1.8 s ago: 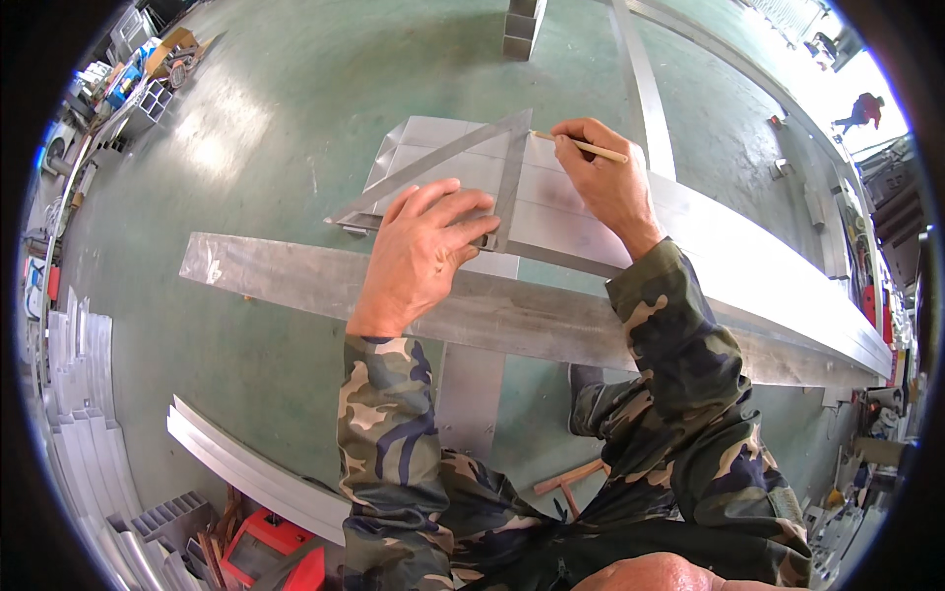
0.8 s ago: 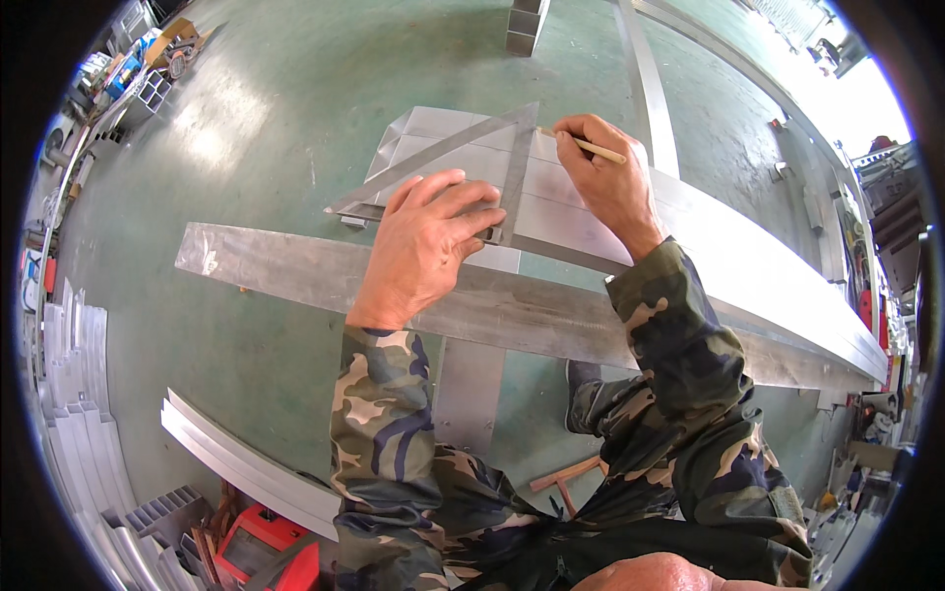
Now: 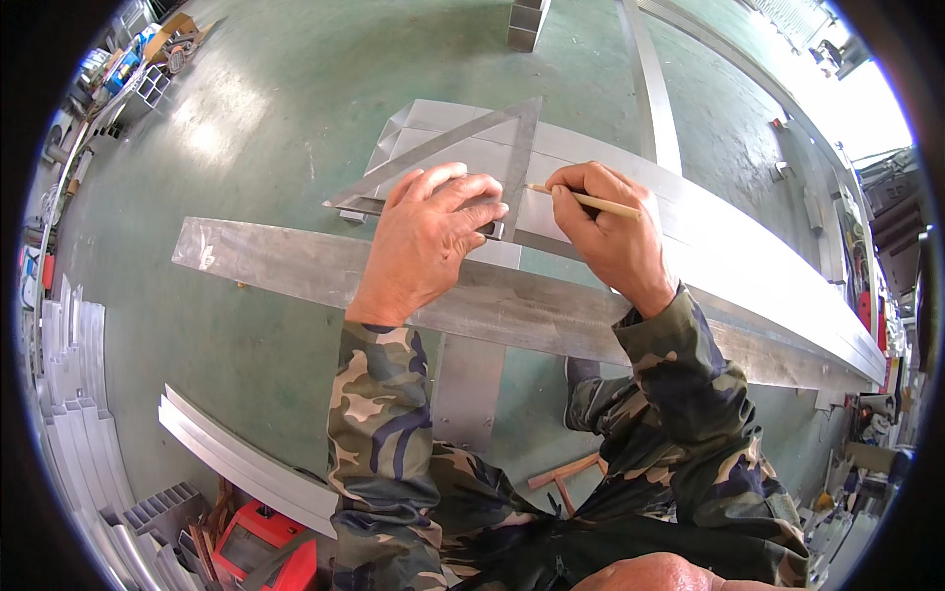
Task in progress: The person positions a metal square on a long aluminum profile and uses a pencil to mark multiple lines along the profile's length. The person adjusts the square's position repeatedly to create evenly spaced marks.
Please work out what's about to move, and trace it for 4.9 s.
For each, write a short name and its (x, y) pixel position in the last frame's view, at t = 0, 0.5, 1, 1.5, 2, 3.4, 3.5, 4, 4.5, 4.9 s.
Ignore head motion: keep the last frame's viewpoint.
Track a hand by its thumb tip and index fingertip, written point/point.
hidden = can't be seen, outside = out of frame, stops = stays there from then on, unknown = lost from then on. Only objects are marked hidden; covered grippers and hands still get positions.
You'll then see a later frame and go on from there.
metal triangle square: (467, 170) (465, 167) (482, 168) (490, 165) (489, 163) stops
wooden pencil: (585, 199) (653, 182) (660, 157) (643, 154) (642, 153) (621, 138) (616, 134) (605, 140) (616, 174) (666, 163)
left hand: (476, 238)/(497, 211) (468, 235)/(492, 207) (491, 238)/(517, 215) (492, 235)/(518, 214) (491, 233)/(515, 210) (494, 230)/(511, 214) (494, 229)/(511, 212) (495, 230)/(510, 214) (503, 223)/(512, 207) (494, 225)/(508, 205)
right hand: (558, 192)/(558, 187) (638, 167)/(628, 162) (644, 142)/(632, 137) (626, 139)/(614, 136) (624, 139)/(613, 134) (597, 127)/(596, 121) (593, 124)/(592, 118) (586, 128)/(586, 123) (591, 164)/(586, 165) (639, 145)/(632, 144)

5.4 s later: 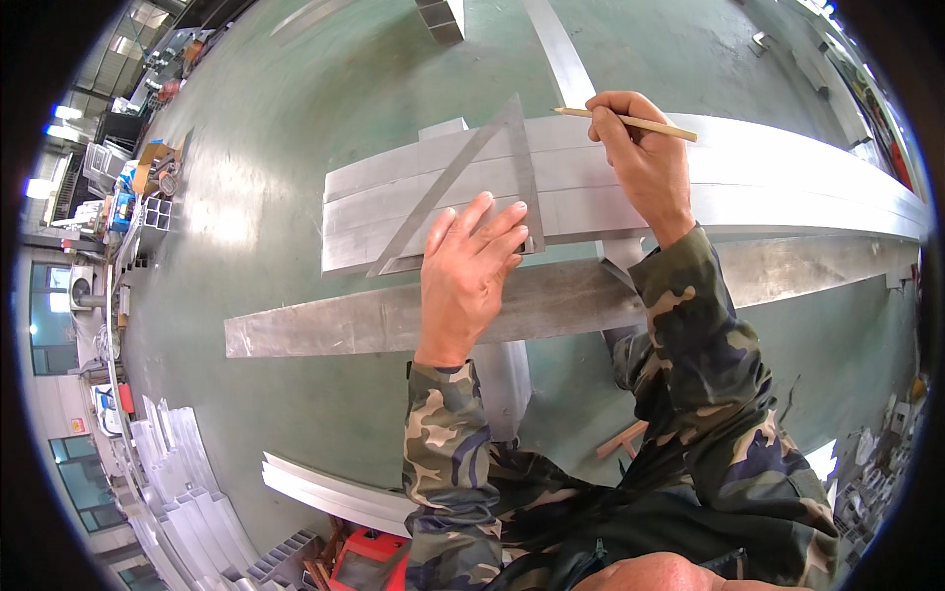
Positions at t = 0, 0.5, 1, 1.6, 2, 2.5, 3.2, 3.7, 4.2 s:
wooden pencil: (625, 120) (605, 130) (573, 150) (561, 159) (561, 158) (560, 158) (561, 158) (570, 139) (581, 128)
right hand: (596, 113)/(590, 112) (572, 123)/(568, 120) (557, 144)/(545, 122) (547, 173)/(533, 135) (542, 173)/(533, 135) (546, 166)/(532, 135) (553, 160)/(533, 134) (550, 138)/(542, 113) (552, 125)/(552, 118)

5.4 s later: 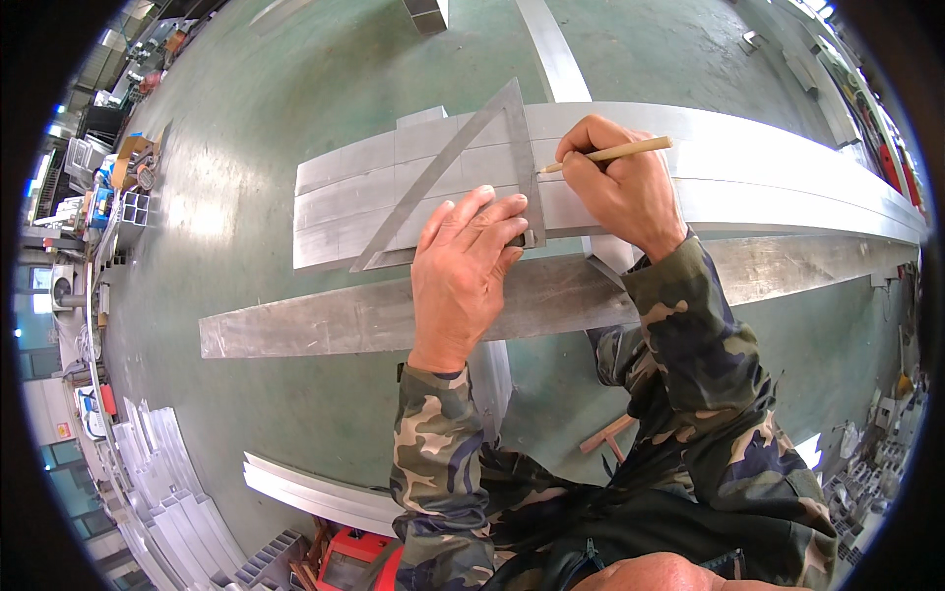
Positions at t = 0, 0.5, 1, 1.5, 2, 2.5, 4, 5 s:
metal triangle square: (472, 188) (473, 188) (485, 202) (478, 200) (526, 200) stops
wooden pencil: (602, 155) (628, 142) (694, 129) (684, 127) (666, 130) (656, 133) (600, 152) (610, 150)
left hand: (514, 248)/(517, 227) (518, 245)/(516, 226) (480, 279)/(436, 211) (447, 275)/(462, 239) (496, 271)/(516, 240) (500, 269)/(513, 241) (490, 271)/(506, 242) (502, 272)/(504, 245)
right hand: (573, 157)/(570, 161) (594, 143)/(583, 144) (670, 116)/(659, 110) (660, 115)/(647, 108) (640, 119)/(627, 113) (630, 122)/(620, 114) (573, 168)/(579, 127) (589, 144)/(588, 113)

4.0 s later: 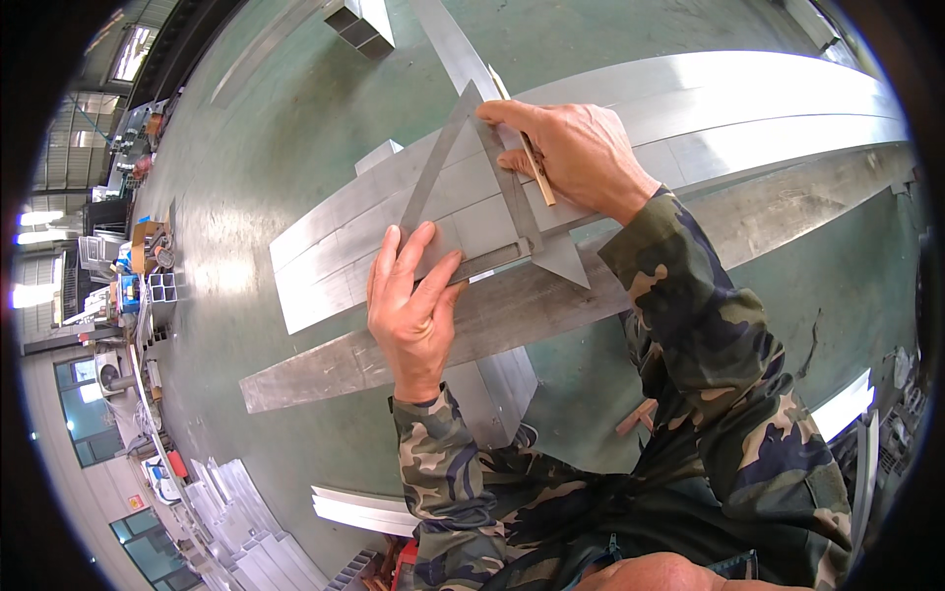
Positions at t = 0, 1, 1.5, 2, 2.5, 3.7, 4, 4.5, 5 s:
metal triangle square: (465, 205) (463, 208) (465, 202) (466, 202) (466, 202) (476, 199) (501, 196) (509, 188) (509, 185)
wooden pencil: (523, 133) (529, 127) (551, 107) (548, 114) (559, 120) (640, 73) (613, 87) (596, 98) (592, 101)
left hand: (451, 286)/(453, 256) (461, 285)/(452, 259) (464, 282)/(454, 257) (465, 280)/(455, 256) (466, 280)/(457, 254) (478, 281)/(474, 250) (500, 279)/(497, 247) (513, 270)/(510, 241) (510, 270)/(508, 240)
right hand: (499, 159)/(492, 115) (502, 130)/(492, 97) (520, 104)/(518, 98) (517, 111)/(516, 105) (524, 116)/(523, 116) (595, 58)/(576, 53) (575, 73)/(562, 64) (562, 87)/(555, 75) (565, 88)/(552, 76)

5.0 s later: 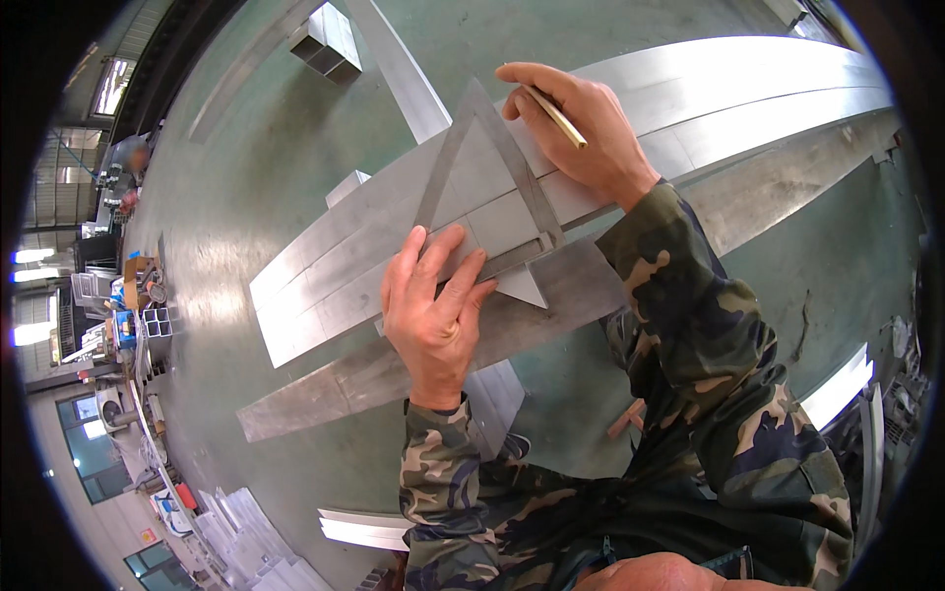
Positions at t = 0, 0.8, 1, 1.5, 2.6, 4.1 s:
wooden pencil: (549, 108) (525, 123) (525, 124) (557, 88) (566, 98) (585, 105)
right hand: (521, 98)/(507, 86) (503, 132)/(487, 97) (503, 132)/(488, 98) (522, 90)/(515, 78) (531, 96)/(533, 94) (547, 118)/(562, 127)

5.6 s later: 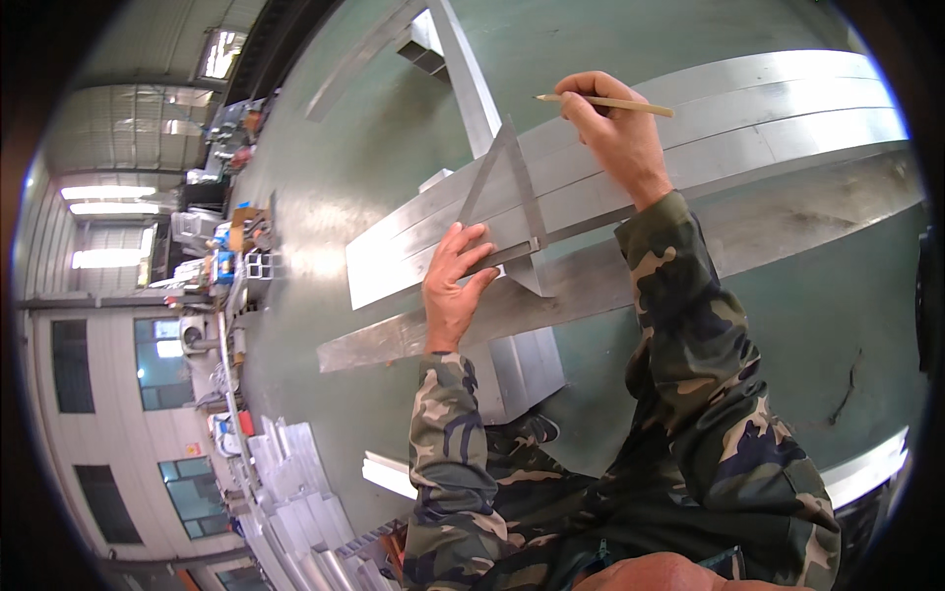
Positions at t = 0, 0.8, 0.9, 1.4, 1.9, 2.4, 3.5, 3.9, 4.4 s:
metal triangle square: (498, 211) (485, 208) (484, 203) (531, 184) (559, 204) (561, 181) stops
wooden pencil: (605, 102) (631, 117) (661, 139) hidden hidden hidden (640, 174) stops
small wooden stool: hidden hidden hidden (657, 430) (686, 445) (705, 421) (671, 386) stops
left hand: (492, 272)/(491, 248) (477, 259)/(473, 238) (480, 253)/(475, 233) (541, 242)/(536, 222) (546, 281)/(546, 255) (550, 251)/(545, 231) (554, 260)/(537, 235) stops
right hand: (567, 98)/(561, 95) (598, 103)/(585, 98) (632, 120)/(615, 112) (761, 394)/(761, 390) (769, 452)/(768, 453) (821, 373)/(821, 375) (630, 236)/(613, 165) (622, 234)/(611, 163) (629, 238)/(611, 162)

